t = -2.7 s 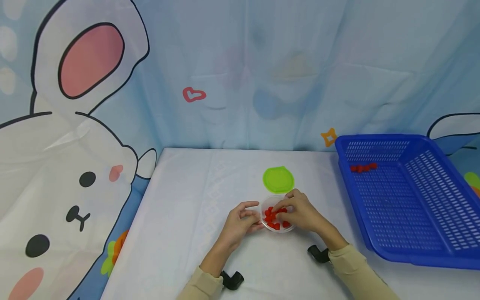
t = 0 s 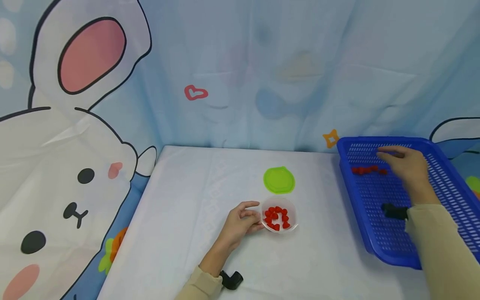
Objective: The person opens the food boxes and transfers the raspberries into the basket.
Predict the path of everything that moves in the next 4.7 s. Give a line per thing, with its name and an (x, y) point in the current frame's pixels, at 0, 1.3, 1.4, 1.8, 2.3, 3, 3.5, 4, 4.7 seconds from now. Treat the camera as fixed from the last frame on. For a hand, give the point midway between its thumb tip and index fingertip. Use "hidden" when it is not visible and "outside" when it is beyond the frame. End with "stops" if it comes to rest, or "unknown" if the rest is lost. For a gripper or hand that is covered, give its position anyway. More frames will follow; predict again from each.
red raspberry: (275, 216) (275, 216) (275, 216) (275, 216) (274, 216) (274, 216) (274, 214) (282, 205) (354, 157)
right hand: (389, 151) (302, 195) (298, 199) (288, 211) (288, 215) (288, 213) (288, 212) (296, 204) (365, 157)

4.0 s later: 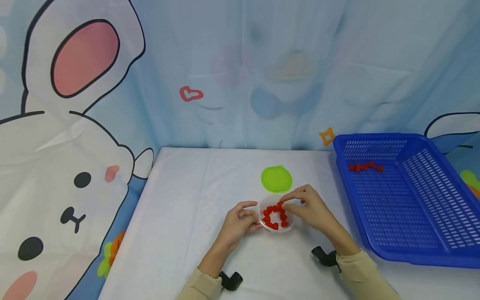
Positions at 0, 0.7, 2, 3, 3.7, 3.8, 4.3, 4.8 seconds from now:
red raspberry: (280, 204) (350, 155) (371, 171) hidden (366, 175) stops
right hand: (294, 202) (361, 154) (388, 167) (343, 166) (299, 192) (294, 196) (282, 207) (280, 210)

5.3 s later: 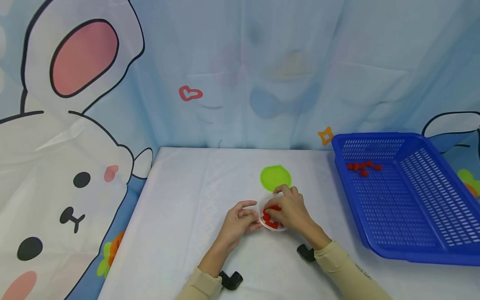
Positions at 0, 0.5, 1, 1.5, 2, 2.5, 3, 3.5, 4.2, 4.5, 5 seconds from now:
red raspberry: (265, 211) (268, 206) (277, 200) (323, 172) (351, 171) (371, 170) stops
right hand: (279, 208) (283, 203) (293, 197) (339, 169) unknown

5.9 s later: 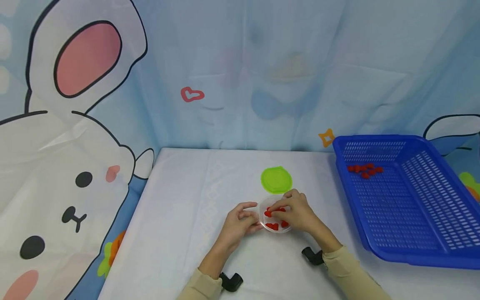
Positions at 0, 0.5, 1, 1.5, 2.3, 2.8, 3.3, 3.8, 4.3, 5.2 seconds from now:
red raspberry: (268, 213) (283, 198) (323, 175) (370, 152) (384, 170) (379, 176) stops
right hand: (283, 212) (298, 197) (338, 175) (380, 152) (401, 175) (396, 163) (352, 160) (309, 187) (293, 208) (289, 223)

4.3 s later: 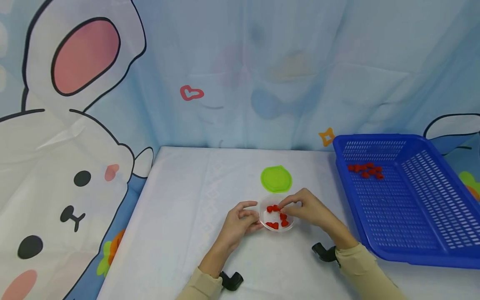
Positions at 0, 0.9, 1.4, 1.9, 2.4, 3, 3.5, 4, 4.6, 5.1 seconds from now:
red raspberry: (275, 226) (273, 225) (274, 219) (282, 200) (323, 177) (359, 159) (356, 174) (359, 181) stops
right hand: (293, 208) (289, 222) (290, 217) (297, 200) (338, 177) (371, 161) (370, 174) (363, 163) (316, 186) (288, 208)

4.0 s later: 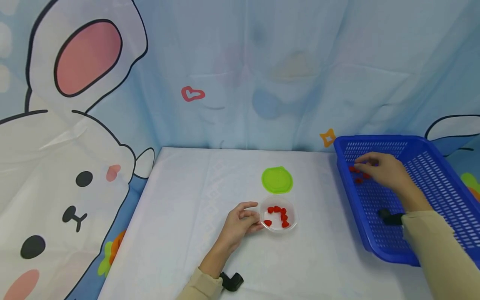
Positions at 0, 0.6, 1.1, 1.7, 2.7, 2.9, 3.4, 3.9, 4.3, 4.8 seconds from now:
red raspberry: (268, 223) (268, 223) (268, 223) (268, 222) (279, 204) (285, 201) (317, 183) (359, 159) (363, 167) (362, 176)
right hand: (364, 164) (317, 187) (288, 209) (284, 218) (295, 203) (300, 199) (331, 182) (370, 159) (377, 165) (377, 175)

